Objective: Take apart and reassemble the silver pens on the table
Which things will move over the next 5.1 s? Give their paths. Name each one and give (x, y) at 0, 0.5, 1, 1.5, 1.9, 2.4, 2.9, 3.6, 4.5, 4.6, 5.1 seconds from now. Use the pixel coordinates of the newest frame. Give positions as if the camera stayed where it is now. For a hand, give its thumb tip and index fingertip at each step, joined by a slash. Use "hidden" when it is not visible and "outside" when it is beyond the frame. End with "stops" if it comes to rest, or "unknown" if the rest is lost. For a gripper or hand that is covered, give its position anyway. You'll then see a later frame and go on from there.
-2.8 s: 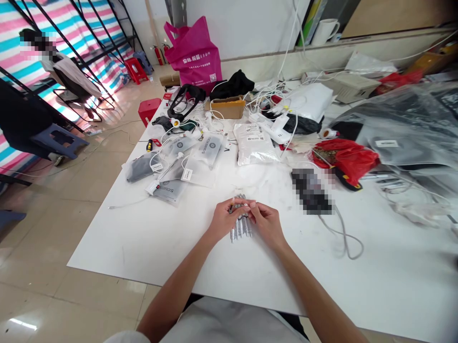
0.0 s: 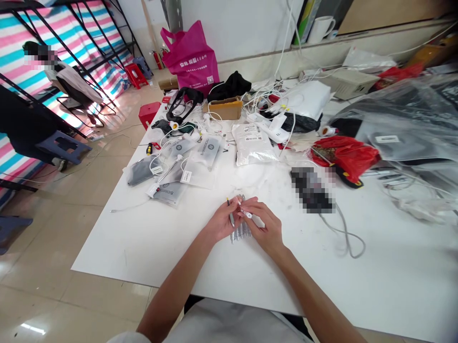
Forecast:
silver and white pen: (253, 218) (254, 218) (255, 214) (253, 214) (254, 217) (253, 218) (254, 216) (252, 212) (250, 215) (250, 215) (254, 206)
left hand: (240, 197)/(242, 203) (240, 199)/(243, 204) (236, 196)/(239, 202) (235, 196)/(235, 203) (237, 197)/(240, 203) (240, 199)/(242, 203) (238, 198)/(241, 203) (232, 194)/(231, 202) (242, 200)/(243, 205) (242, 200)/(244, 205) (238, 197)/(237, 205)
right hand: (245, 215)/(242, 209) (246, 214)/(243, 209) (249, 211)/(246, 204) (248, 211)/(247, 205) (247, 213)/(245, 205) (246, 215)/(243, 206) (247, 214)/(245, 204) (247, 213)/(246, 207) (246, 215)/(242, 210) (246, 216)/(242, 211) (252, 209)/(251, 204)

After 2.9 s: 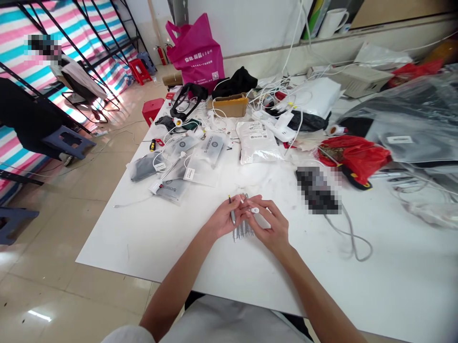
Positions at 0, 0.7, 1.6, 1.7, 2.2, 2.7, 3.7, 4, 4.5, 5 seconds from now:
silver and white pen: (258, 215) (256, 212) (254, 214) (254, 214) (258, 206) (254, 207) (252, 208) (255, 203) stops
left hand: (242, 196)/(245, 202) (236, 193)/(235, 200) (246, 199)/(247, 205) (246, 199)/(247, 204) (242, 196)/(241, 204) (237, 193)/(237, 198) (240, 195)/(241, 201) (242, 196)/(240, 199) (239, 195)/(240, 196) (242, 198)/(247, 195)

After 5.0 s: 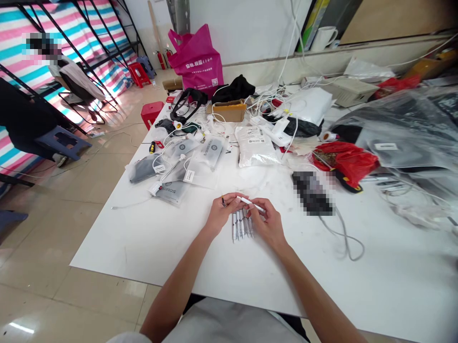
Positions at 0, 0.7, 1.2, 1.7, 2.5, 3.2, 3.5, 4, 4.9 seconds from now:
silver and white pen: (250, 204) (250, 201) (252, 200) (250, 206) (254, 213) (254, 213) (251, 214) (253, 217) (251, 206)
left hand: (242, 199)/(246, 197) (234, 192)/(237, 198) (235, 193)/(243, 198) (235, 195)/(242, 190) (244, 200)/(252, 195) (247, 202)/(256, 199) (248, 203)/(256, 201) (247, 203)/(256, 202) (240, 210)/(250, 206)
right hand: (250, 206)/(250, 203) (255, 203)/(251, 205) (255, 203)/(252, 201) (248, 207)/(246, 205) (249, 211)/(247, 207) (248, 214)/(244, 209) (246, 214)/(243, 211) (247, 214)/(243, 212) (251, 209)/(246, 204)

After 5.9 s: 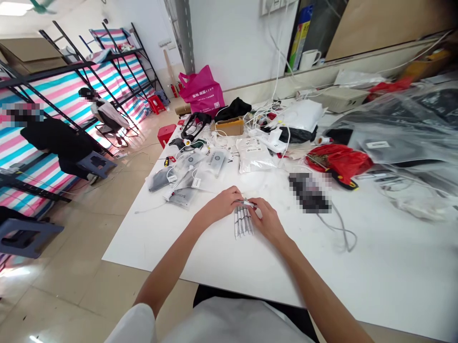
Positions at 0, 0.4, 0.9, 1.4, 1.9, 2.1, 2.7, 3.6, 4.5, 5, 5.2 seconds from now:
silver and white pen: (248, 203) (252, 201) (247, 201) (247, 197) (252, 203) (251, 203) (244, 201) (236, 205) (237, 202) (267, 204) (264, 203)
left hand: (241, 201)/(246, 204) (246, 200)/(251, 200) (239, 201)/(249, 201) (244, 199)/(240, 188) (237, 193)/(237, 189) (238, 193)/(238, 187) (237, 192)/(240, 193) (231, 189)/(236, 192) (232, 189)/(240, 193) (232, 191)/(236, 190) (237, 196)/(239, 196)
right hand: (250, 208)/(247, 203) (255, 205)/(251, 200) (253, 207)/(248, 201) (255, 203)/(252, 199) (251, 205)/(253, 203) (253, 204)/(252, 207) (247, 208)/(247, 214) (235, 226)/(234, 209) (237, 226)/(233, 209) (265, 216)/(265, 209) (263, 220)/(264, 211)

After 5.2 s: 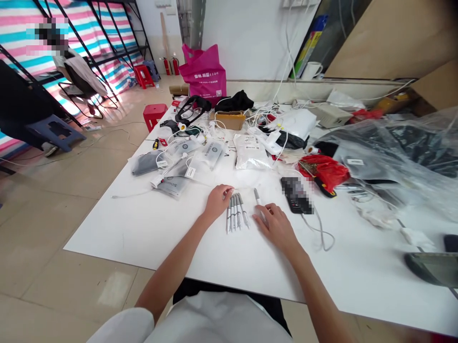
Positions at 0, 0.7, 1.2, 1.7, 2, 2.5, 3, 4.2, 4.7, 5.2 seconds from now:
silver and white pen: (243, 211) (247, 208) (257, 196) (254, 209) (246, 206) (243, 208) (244, 205) (241, 200) (256, 205) (263, 213)
left hand: (234, 191)/(235, 191) (234, 193)/(232, 193) (229, 184)/(229, 185) (230, 184)/(234, 185) (239, 191)/(241, 176) (243, 195)/(239, 194) (244, 197)/(246, 188) (233, 182)/(233, 182) (228, 179)/(235, 179) (250, 199)/(254, 196)
right hand: (256, 217)/(257, 209) (246, 210)/(252, 211) (254, 201)/(255, 199) (253, 206)/(255, 201) (251, 205)/(248, 201) (246, 207)/(244, 206) (248, 206)/(245, 204) (250, 205)/(244, 196) (256, 205)/(255, 200) (251, 205)/(258, 203)

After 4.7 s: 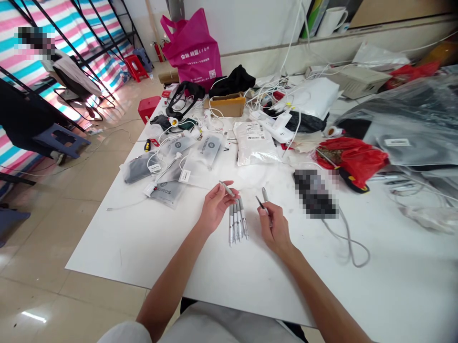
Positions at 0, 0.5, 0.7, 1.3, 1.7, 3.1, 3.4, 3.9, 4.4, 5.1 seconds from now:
silver and white pen: (263, 207) (272, 217) (271, 218) (266, 223) (266, 223) (266, 218) (267, 222) (267, 223) (266, 225) (275, 217)
left hand: (224, 186)/(233, 184) (252, 210)/(257, 204) (255, 216)/(259, 208) (253, 221)/(261, 201) (253, 222)/(261, 201) (248, 204)/(253, 200) (249, 202)/(259, 201) (248, 201)/(261, 201) (249, 201)/(262, 201) (246, 203)/(252, 202)
right hand: (262, 212)/(260, 206) (254, 214)/(263, 211) (253, 214)/(255, 206) (251, 216)/(251, 211) (250, 217)/(250, 212) (252, 215)/(253, 209) (253, 217)/(253, 209) (252, 216)/(251, 211) (250, 217)/(249, 212) (266, 210)/(262, 208)

